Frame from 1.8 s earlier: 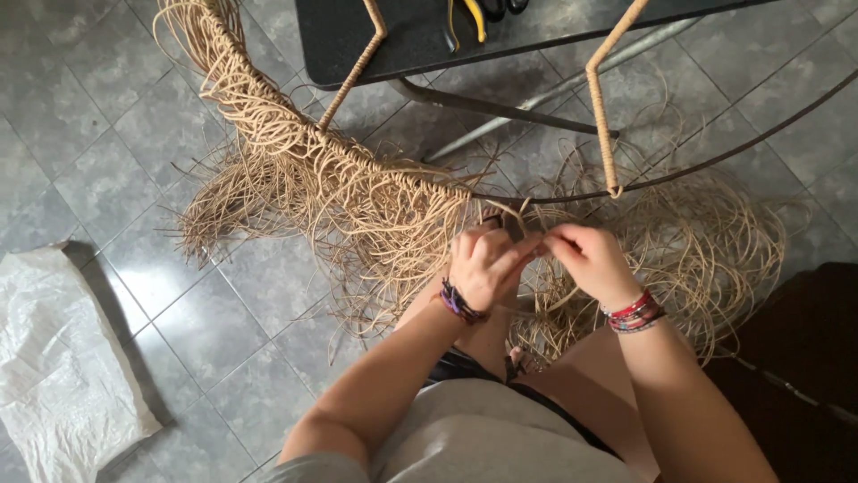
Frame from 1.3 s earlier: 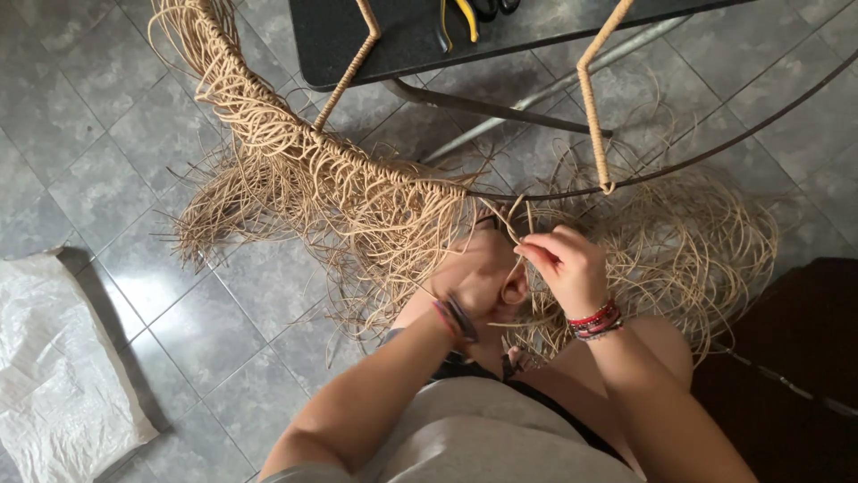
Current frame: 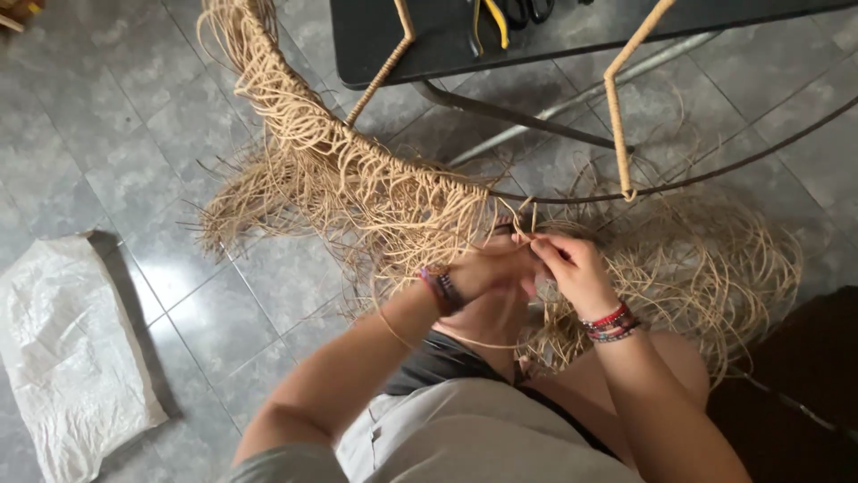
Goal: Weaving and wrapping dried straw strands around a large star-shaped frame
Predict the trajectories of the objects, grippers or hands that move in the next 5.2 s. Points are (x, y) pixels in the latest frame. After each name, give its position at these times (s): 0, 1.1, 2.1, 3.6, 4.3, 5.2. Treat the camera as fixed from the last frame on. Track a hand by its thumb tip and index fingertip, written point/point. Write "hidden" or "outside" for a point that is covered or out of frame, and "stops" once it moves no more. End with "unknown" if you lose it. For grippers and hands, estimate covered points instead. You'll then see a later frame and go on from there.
thin tan straw strand: (520, 237) (494, 241) (478, 228) (476, 221) hidden hidden
left hand: (534, 262)/(549, 274) (467, 320)/(457, 319) (495, 221)/(490, 218) (463, 242)/(464, 254) (652, 323)/(628, 317) (809, 397)/(803, 384)
right hand: (533, 245)/(527, 241) (506, 246)/(499, 240) (504, 231)/(488, 228) (506, 200)/(495, 191) (649, 309)/(642, 282) (705, 373)/(700, 371)

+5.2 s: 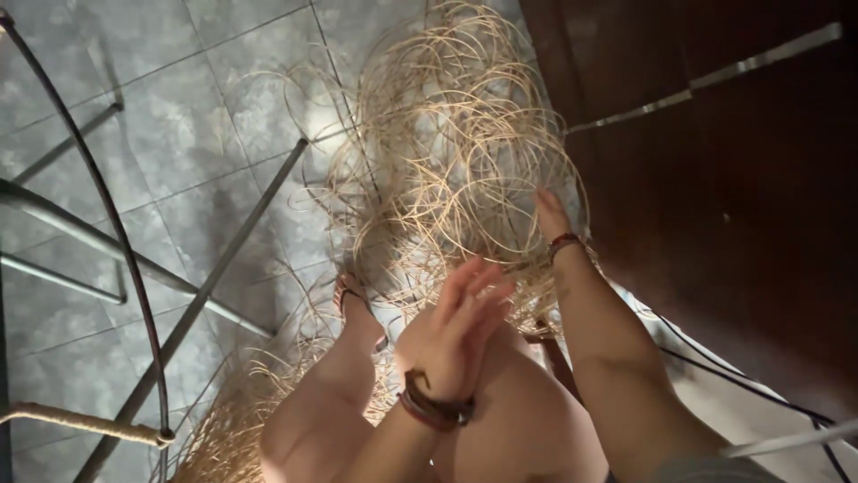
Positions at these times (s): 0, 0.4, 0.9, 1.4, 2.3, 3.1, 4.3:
thin tan straw strand: hidden (536, 192) (525, 404) (490, 435) (432, 398) (488, 423) (395, 405)
left hand: (480, 297)/(481, 265) (498, 296)/(502, 272) (547, 324)/(555, 337) (481, 435)/(482, 418) outside (339, 397)/(353, 381) (359, 370)/(377, 353)
right hand: (534, 195)/(537, 188) (537, 197)/(536, 189) (510, 447)/(509, 448) (505, 378)/(470, 372) (524, 262)/(514, 282) (530, 343)/(528, 405) (382, 434)/(400, 438)

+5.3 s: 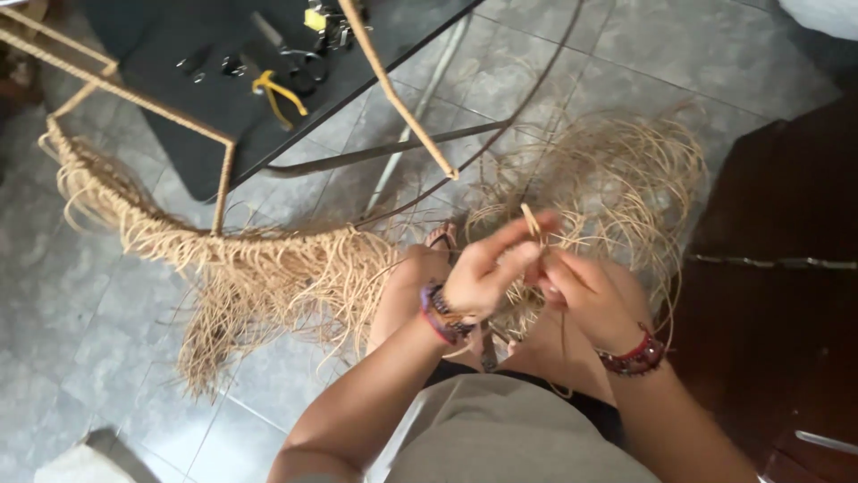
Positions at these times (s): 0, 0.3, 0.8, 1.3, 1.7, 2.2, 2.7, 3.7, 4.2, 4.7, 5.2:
thin tan straw strand: (536, 235) (507, 249) (473, 252) (452, 252) (445, 243) (439, 286) (428, 264) (421, 263) (443, 245) (429, 269) (432, 281)
left hand: (531, 248)/(542, 220) (526, 249)/(548, 243) (382, 238)/(399, 238) (388, 347)/(384, 281) (422, 311)/(421, 285) (438, 306)/(409, 259) (383, 296)/(382, 307) (350, 280)/(346, 300) (451, 267)/(444, 271) (434, 282)/(435, 289) (422, 272)/(421, 274)
right hand: (547, 260)/(541, 289) (519, 272)/(540, 308) (559, 251)/(577, 275) (513, 257)/(520, 259) (460, 281)/(456, 282) (461, 285)/(461, 287) (494, 245)/(450, 208) (489, 246)/(488, 244) (463, 243)/(448, 216) (427, 266)/(428, 262) (438, 286)/(445, 266)

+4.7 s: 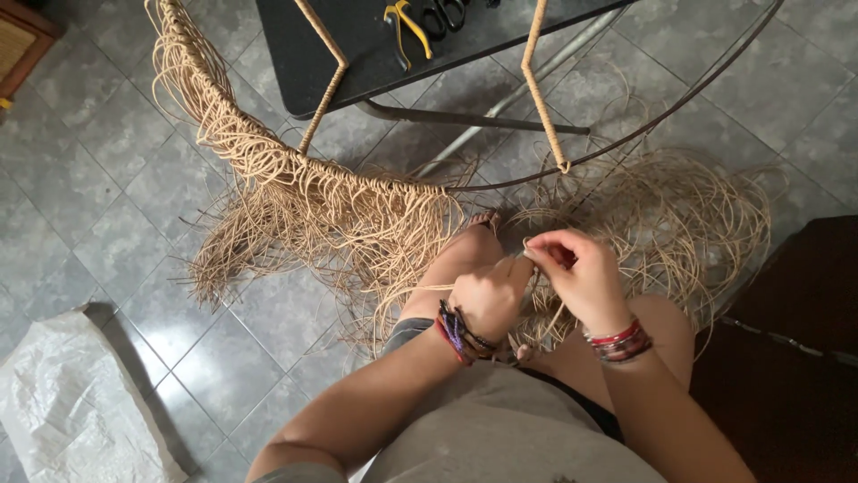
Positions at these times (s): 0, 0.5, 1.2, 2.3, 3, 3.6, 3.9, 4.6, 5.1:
thin tan straw strand: (526, 255) (522, 268) (525, 248) (493, 234) (472, 239) (475, 246) (480, 183) (519, 202) (528, 177)
left hand: (524, 269)/(521, 277) (515, 256)/(512, 257) (436, 234)/(442, 230) (410, 213)/(410, 209) (386, 218)/(389, 213) (480, 243)/(478, 233) (495, 224)/(467, 194) (531, 243)/(526, 247) (525, 173)/(518, 171)
right hand: (527, 252)/(530, 248) (526, 274)/(540, 257) (625, 261)/(599, 269) (576, 270)/(576, 271) (558, 267)/(562, 264) (516, 179)/(506, 169) (481, 174)/(486, 180) (521, 214)/(508, 211) (537, 199)/(540, 188)

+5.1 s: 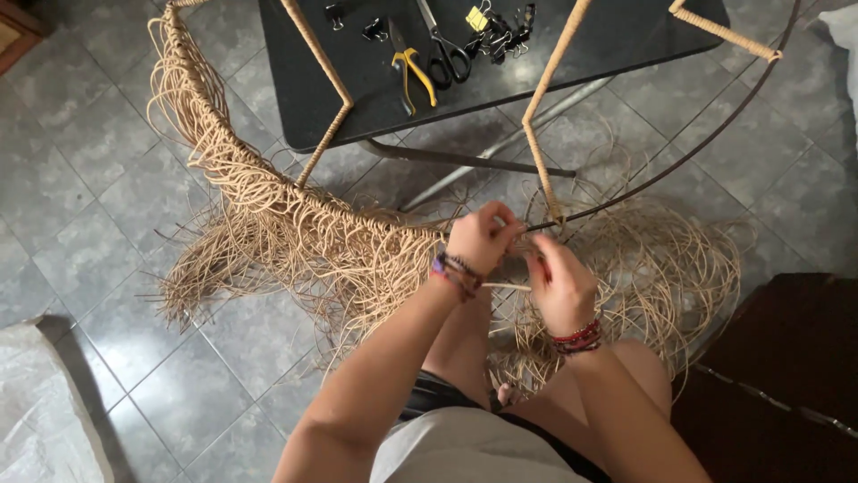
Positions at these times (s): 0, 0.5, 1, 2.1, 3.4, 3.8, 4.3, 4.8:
thin tan straw strand: (523, 235) (507, 251) (503, 263) (504, 264) (484, 269) (475, 267) (461, 272) (443, 277)
left hand: (520, 230)/(513, 227) (501, 279)/(506, 263) (504, 280)/(504, 301) (516, 290)/(517, 305) (505, 301)/(504, 299) (492, 321)/(492, 308) (464, 337)/(462, 324) (444, 315)/(437, 283)
right hand: (531, 257)/(534, 248) (518, 269)/(516, 267) (513, 273)/(510, 266) (509, 269)/(506, 266) (492, 269)/(491, 267) (483, 273)/(480, 268) (470, 275)/(466, 272) (447, 273)/(442, 273)

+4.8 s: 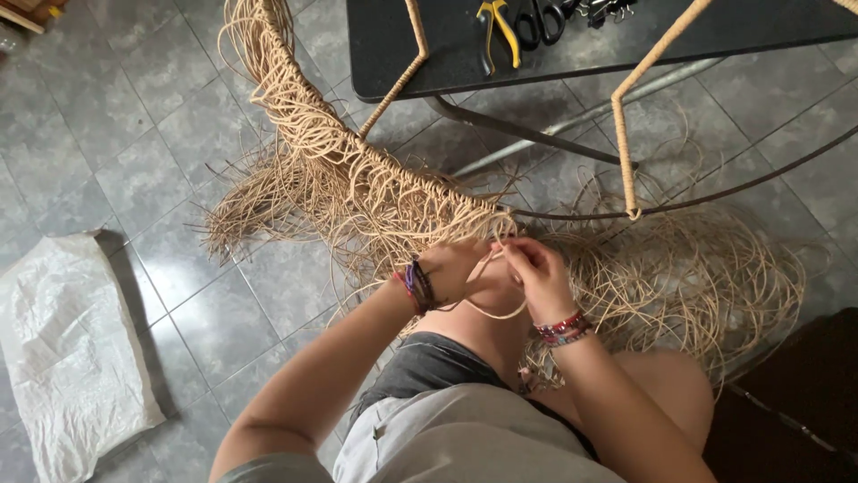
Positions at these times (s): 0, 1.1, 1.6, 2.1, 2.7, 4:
thin tan straw strand: (497, 251) (497, 220) (500, 238) (488, 222) hidden hidden
left hand: (491, 290)/(488, 255) (507, 150)/(504, 157) (494, 262)/(500, 270) (488, 264)/(490, 256) (695, 371)/(706, 372) (776, 349)/(769, 335)
right hand: (505, 247)/(499, 246) (524, 273)/(512, 290) (508, 282)/(511, 278) (502, 215)/(495, 191) (686, 366)/(694, 334) (731, 387)/(722, 375)

